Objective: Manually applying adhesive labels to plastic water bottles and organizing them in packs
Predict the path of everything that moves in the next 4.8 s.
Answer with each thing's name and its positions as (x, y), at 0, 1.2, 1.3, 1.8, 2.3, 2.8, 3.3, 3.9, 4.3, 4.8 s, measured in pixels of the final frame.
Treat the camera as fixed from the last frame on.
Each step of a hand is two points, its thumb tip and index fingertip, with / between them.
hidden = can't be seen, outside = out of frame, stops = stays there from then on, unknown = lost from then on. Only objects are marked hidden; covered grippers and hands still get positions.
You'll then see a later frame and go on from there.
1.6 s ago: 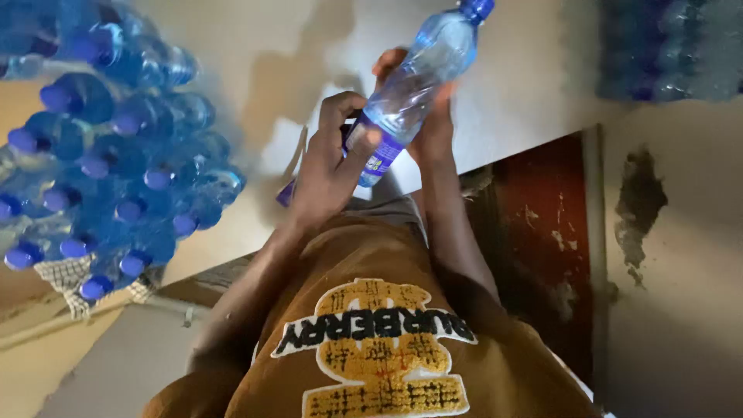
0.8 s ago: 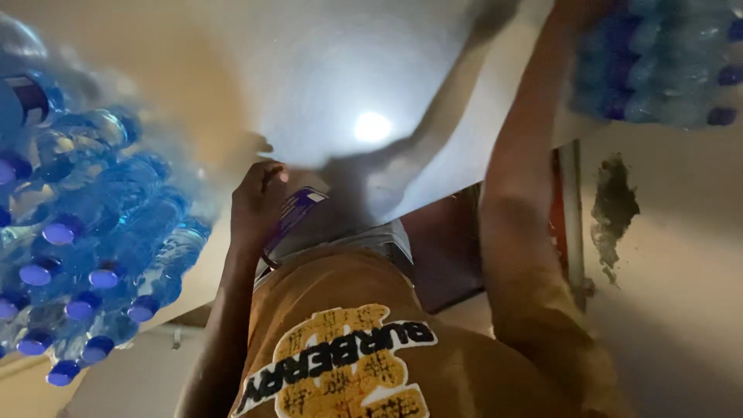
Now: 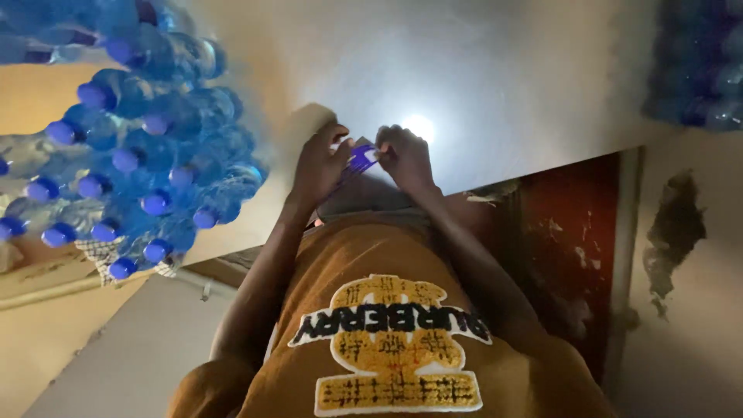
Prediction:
blue plastic water bottle: (230, 197) (230, 197) (230, 197) (230, 197) (230, 197) (230, 197) (230, 197) (230, 197) (229, 176) (324, 57)
purple adhesive label: (360, 159) (431, 159) (439, 161) (588, 232) (573, 240) (486, 191) (343, 65) (337, 132) (405, 173) (412, 119)
white backing paper strip: hidden hidden hidden (479, 173) (494, 295) hidden hidden hidden hidden hidden
white backing paper strip: hidden hidden hidden hidden hidden (526, 237) (428, 185) hidden hidden hidden
left hand: (354, 140)/(349, 132) (451, 179)/(451, 157) (458, 181)/(455, 159) (441, 143)/(442, 140) (529, 250)/(535, 218) (481, 187)/(486, 185) (359, 160)/(352, 145) (312, 222)/(291, 198) (261, 163)/(212, 174) (341, 50)/(307, 42)
right hand: (378, 155)/(380, 143) (447, 165)/(446, 172) (454, 171)/(451, 175) (622, 272)/(634, 267) (584, 279)/(584, 277) (536, 241)/(527, 237) (442, 221)/(456, 198) (398, 174)/(395, 161) (433, 174)/(445, 171) (447, 131)/(459, 128)

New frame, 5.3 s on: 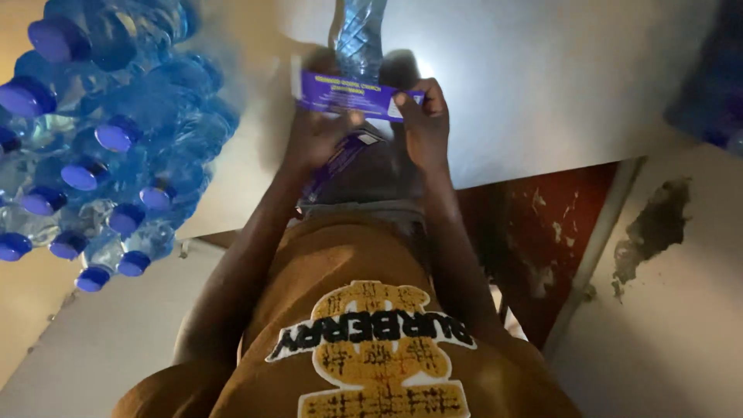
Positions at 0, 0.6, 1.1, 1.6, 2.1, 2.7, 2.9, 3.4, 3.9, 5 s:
blue plastic water bottle: (358, 41) (358, 41) (358, 41) (358, 41) (347, 50) (306, 64) (305, 73) (330, 93) (430, 260) (610, 88)
purple adhesive label: (355, 96) (352, 91) (351, 92) (349, 90) (345, 88) (306, 99) (308, 106) (304, 125) (356, 237) (556, 66)
left hand: (361, 116)/(339, 67) (336, 77)/(326, 88) (335, 77)/(325, 89) (333, 74)/(328, 88) (318, 67)/(313, 78) (334, 117)/(318, 104) (304, 93)/(300, 85) (329, 144)/(291, 101) (384, 261)/(350, 211) (360, 128)/(373, 109)
right hand: (399, 95)/(413, 101) (394, 83)/(404, 91) (396, 81)/(406, 87) (395, 79)/(404, 88) (375, 78)/(381, 80) (318, 102)/(308, 62) (319, 94)/(309, 61) (442, 15)/(347, 15) (499, 174)/(481, 181) (607, 85)/(598, 86)

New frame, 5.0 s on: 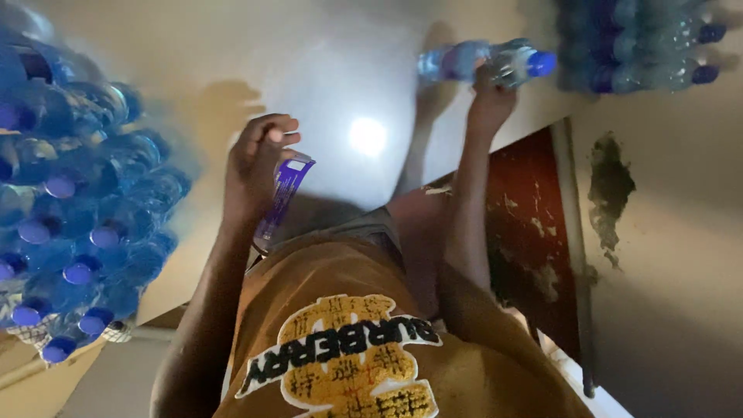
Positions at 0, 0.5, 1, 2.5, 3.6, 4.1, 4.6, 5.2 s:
purple adhesive label: (282, 201) (282, 201) (282, 201) (355, 174) (501, 208) (462, 209) outside (106, 179)
white backing paper strip: hidden hidden hidden hidden (380, 218) (257, 115) (257, 115) (357, 147)
left hand: (276, 130)/(288, 118) (256, 149)/(257, 142) (259, 143)/(265, 135) (353, 149)/(348, 133) (450, 192)/(454, 179) (441, 188)/(443, 189) outside (214, 221)/(180, 206)

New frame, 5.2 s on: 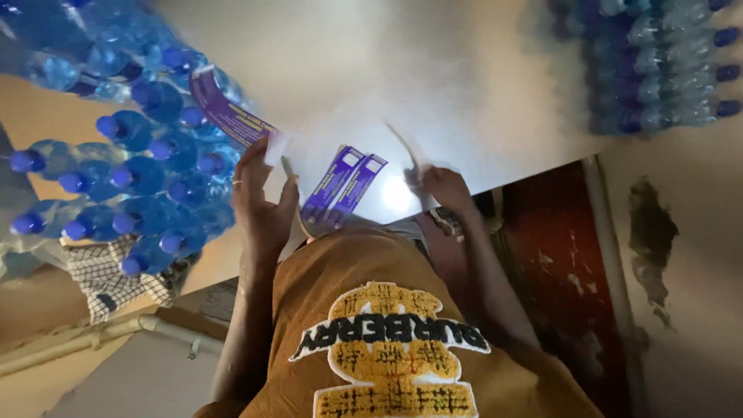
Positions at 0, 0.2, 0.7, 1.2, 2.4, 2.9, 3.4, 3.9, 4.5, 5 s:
blue plastic water bottle: (218, 165) (218, 165) (218, 165) (252, 150) (372, 80) (372, 80) (372, 80) (356, 86) (339, 93) (336, 95)
purple adhesive label: (232, 114) (285, 113) (355, 129) (397, 156) (373, 117) (372, 113) (370, 114) (353, 112) (337, 117) (332, 122)
white backing paper strip: (409, 145) (456, 230) hidden hidden hidden hidden hidden hidden hidden hidden
left hand: (290, 176)/(272, 151) (337, 177)/(335, 161) (298, 197)/(260, 169) (279, 162)/(237, 158) (353, 104)/(349, 111) (354, 99)/(350, 109) (352, 96)/(346, 108) (340, 105)/(340, 115) (343, 130)/(344, 134) (332, 126)/(342, 133)
right hand: (418, 175)/(420, 176) (460, 273)/(448, 246) (396, 151)/(401, 142) (423, 143)/(420, 141) (404, 114)/(403, 117) (404, 109)/(404, 112) (398, 110)/(399, 114) (377, 91)/(371, 96) (350, 83)/(341, 87) (345, 94)/(331, 93)

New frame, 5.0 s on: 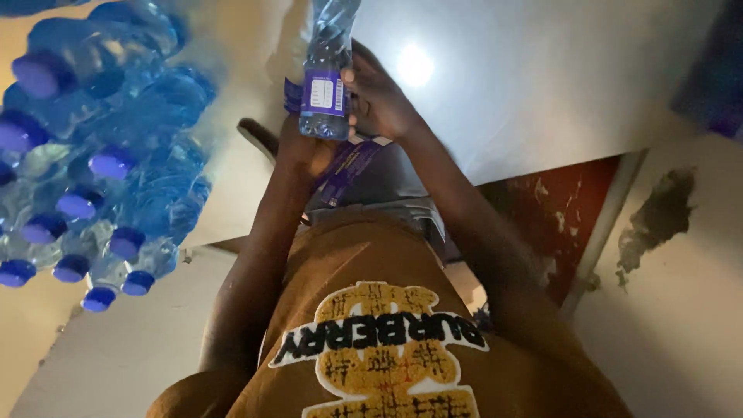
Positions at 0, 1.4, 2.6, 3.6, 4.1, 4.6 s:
blue plastic water bottle: (330, 58) (491, 198) (528, 225) (565, 98) hidden hidden
purple adhesive label: (322, 93) (386, 230) (430, 252) (500, 87) hidden hidden
left hand: (321, 91)/(336, 90) (431, 263)/(382, 192) (451, 285)/(430, 206) (414, 142)/(429, 101) (366, 132)/(361, 111) (343, 139)/(336, 116)
right hand: (343, 75)/(322, 49) (611, 163)/(542, 93) (631, 169)/(555, 146) (544, 98)/(561, 87) unknown

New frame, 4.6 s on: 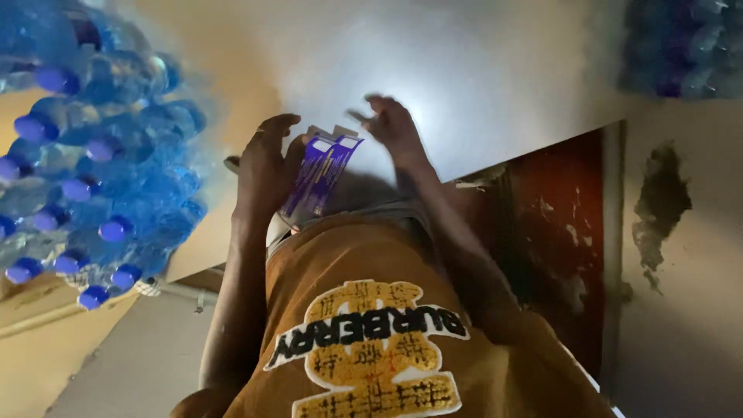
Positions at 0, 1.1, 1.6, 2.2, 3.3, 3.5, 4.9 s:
blue plastic water bottle: hidden (145, 216) (145, 216) (145, 216) (145, 216) (145, 216) (326, 53)
purple adhesive label: (332, 174) (385, 155) (457, 162) (504, 212) (292, 67) (284, 58) (319, 84)
white backing paper strip: hidden hidden (412, 150) (370, 209) hidden hidden hidden
left hand: (304, 132)/(297, 117) (387, 158)/(384, 142) (415, 143)/(402, 149) (433, 180)/(432, 170) (291, 105)/(286, 96) (319, 141)/(307, 131) (319, 33)/(301, 38)
right hand: (366, 119)/(372, 100) (403, 163)/(401, 159) (473, 197)/(472, 194) (525, 245)/(524, 241) (469, 217)/(460, 210) (424, 213)/(418, 208) (361, 78)/(369, 77)

